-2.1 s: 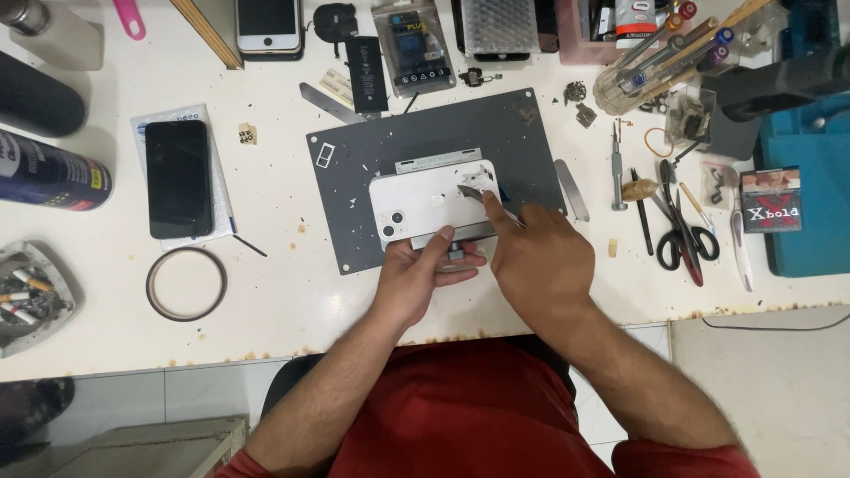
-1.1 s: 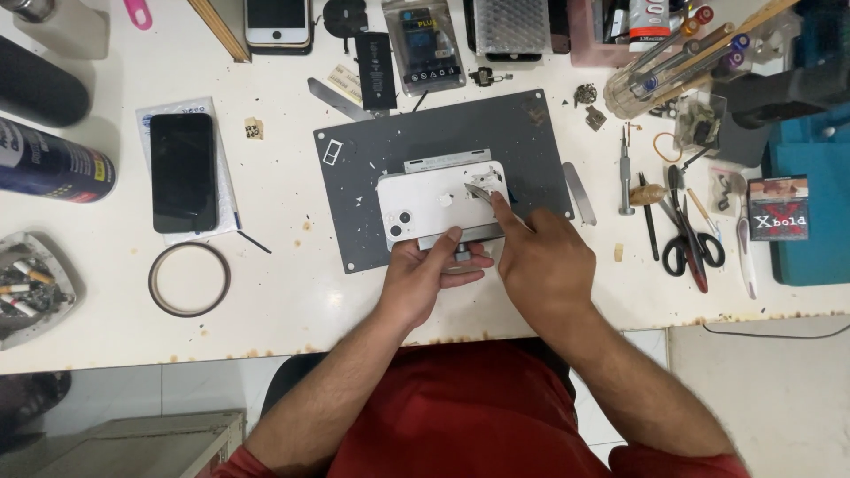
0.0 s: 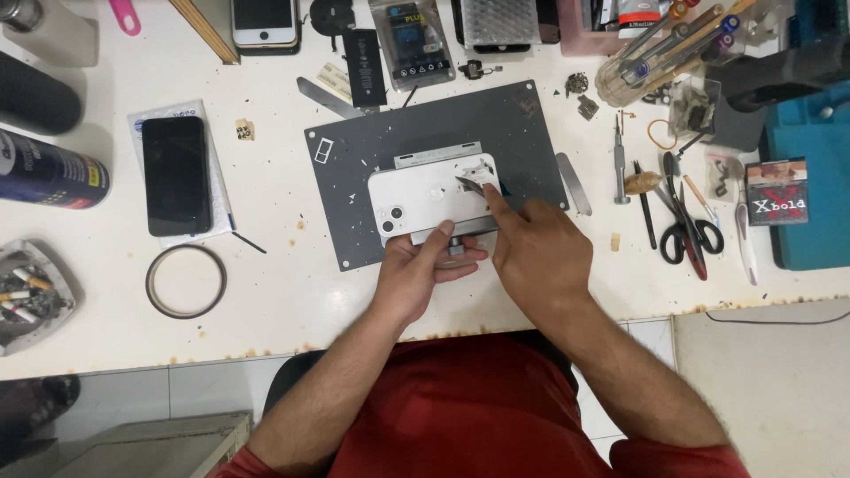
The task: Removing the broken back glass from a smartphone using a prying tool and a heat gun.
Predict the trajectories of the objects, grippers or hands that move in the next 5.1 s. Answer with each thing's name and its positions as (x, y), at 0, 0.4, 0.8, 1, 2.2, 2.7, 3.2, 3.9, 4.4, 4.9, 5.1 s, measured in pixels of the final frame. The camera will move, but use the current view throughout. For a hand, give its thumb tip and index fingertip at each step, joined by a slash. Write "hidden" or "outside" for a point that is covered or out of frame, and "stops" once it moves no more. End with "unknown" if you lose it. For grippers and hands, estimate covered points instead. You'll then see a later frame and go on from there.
right hand: (510, 219)/(498, 198) (507, 221)/(496, 197) (511, 216)/(497, 194) (517, 216)/(503, 195) (506, 227)/(488, 204) (512, 217)/(495, 203) (529, 199)/(501, 182) (522, 200)/(499, 186) (520, 199)/(499, 186) (522, 202)/(505, 187) (518, 206)/(504, 191)

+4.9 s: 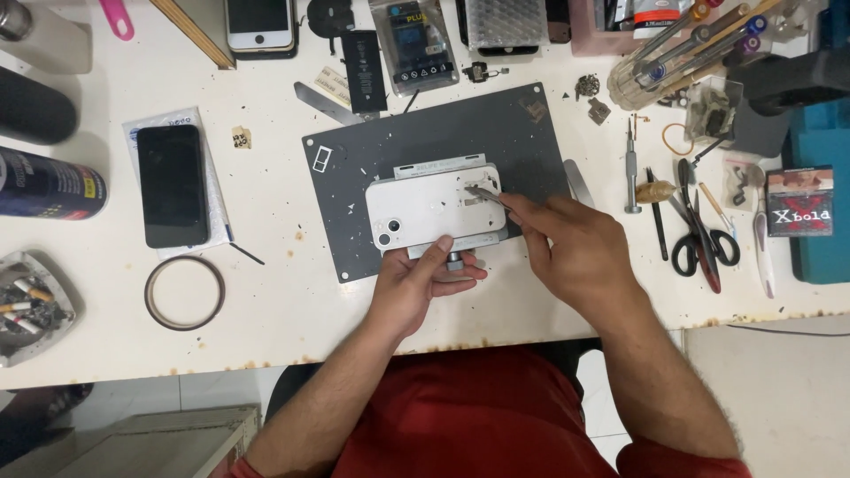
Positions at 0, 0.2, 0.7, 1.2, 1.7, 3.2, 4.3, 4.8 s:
white smartphone in metal clamp holder: (434, 207) (434, 208) (434, 207) (431, 207) (434, 203) (431, 178) stops
thin metal prying knife: (489, 195) (488, 197) (490, 195) (499, 152) (494, 137) (490, 199) (470, 202) (540, 192)
left hand: (448, 241)/(461, 252) (448, 241)/(461, 250) (449, 242)/(464, 252) (439, 236)/(456, 249) (416, 239)/(424, 241) (406, 187)/(398, 174) (405, 198)/(396, 174) (412, 193)/(409, 185)
right hand: (527, 216)/(508, 201) (522, 221)/(508, 205) (520, 216)/(512, 201) (509, 166)/(518, 170) (482, 155)/(486, 161) (510, 219)/(508, 204) (504, 235)/(494, 221) (552, 210)/(552, 194)

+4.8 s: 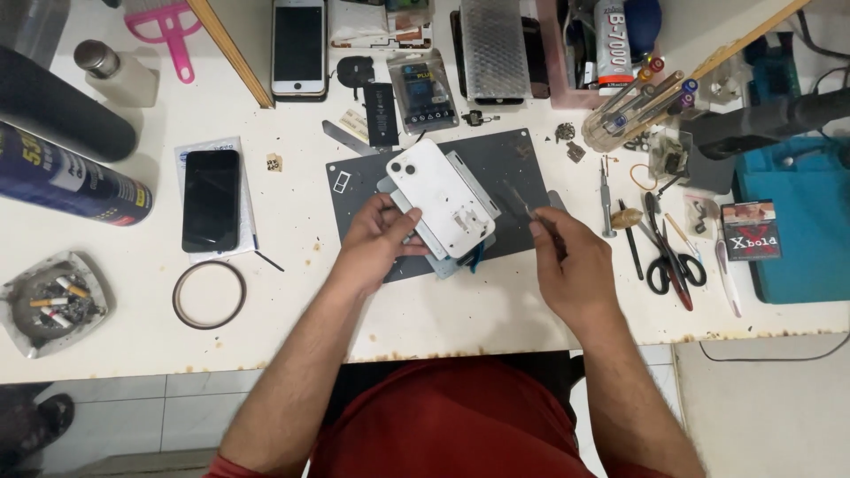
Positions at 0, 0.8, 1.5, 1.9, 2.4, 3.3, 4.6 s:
white smartphone in metal clamp holder: (440, 200) (431, 211) (428, 213) (430, 212) (429, 212) (426, 217) (424, 217)
thin metal prying knife: (527, 210) (473, 196) (471, 196) (472, 195) (471, 195) (466, 201) (464, 204)
left hand: (419, 209)/(416, 205) (440, 235)/(422, 238) (439, 243)/(422, 234) (451, 238)/(454, 251) (461, 239)/(471, 255) (451, 259)/(465, 280) (455, 242)/(455, 279)
right hand: (538, 224)/(538, 213) (497, 216)/(490, 206) (503, 219)/(490, 212) (502, 218)/(494, 206) (503, 221)/(491, 204) (499, 239)/(485, 215) (498, 233)/(487, 221)

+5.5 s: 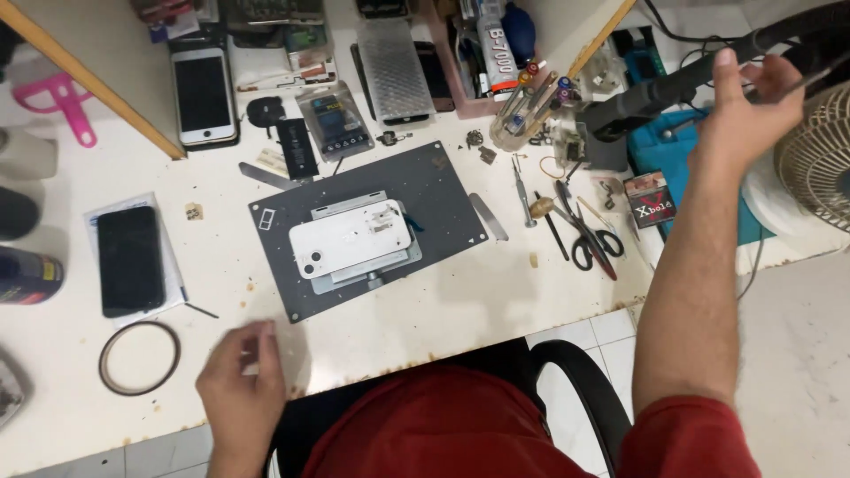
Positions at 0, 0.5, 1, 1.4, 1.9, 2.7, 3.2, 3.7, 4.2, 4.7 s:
thin metal prying knife: (805, 82) (713, 95) (597, 111) (481, 127) (449, 132) (425, 132) (420, 137) (421, 133) (414, 135) (412, 142)
black heat gun with hose: (671, 90) (691, 84) (592, 131) (444, 144) (428, 148) (414, 150) (407, 155) (412, 150) (408, 150) (406, 153)
left hand: (273, 330)/(276, 334) (256, 334)/(247, 327) (253, 335)/(250, 333) (257, 336)/(257, 335) (257, 335)/(258, 336) (254, 336)/(255, 336) stops
right hand: (732, 56)/(766, 58) (752, 44)/(742, 61) (673, 94)/(645, 93) (446, 116)/(450, 106) (415, 117)/(418, 106) (394, 121)/(403, 108) (388, 130)/(399, 112) (386, 130)/(401, 114) (381, 132)/(395, 116) (377, 138)/(394, 119)

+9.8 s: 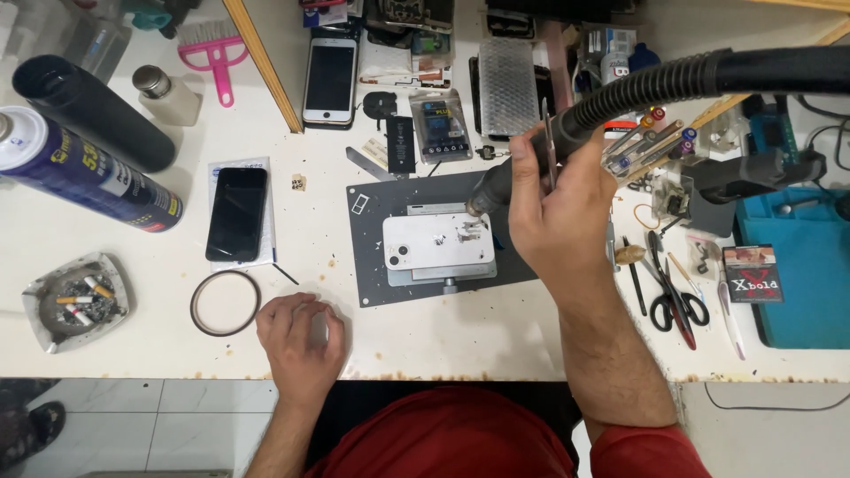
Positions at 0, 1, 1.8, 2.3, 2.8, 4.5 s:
thin metal prying knife: (550, 154) hidden hidden hidden hidden (832, 361)
black heat gun with hose: (529, 163) outside (808, 165) stops
right hand: (516, 147)/(537, 135) outside outside unknown

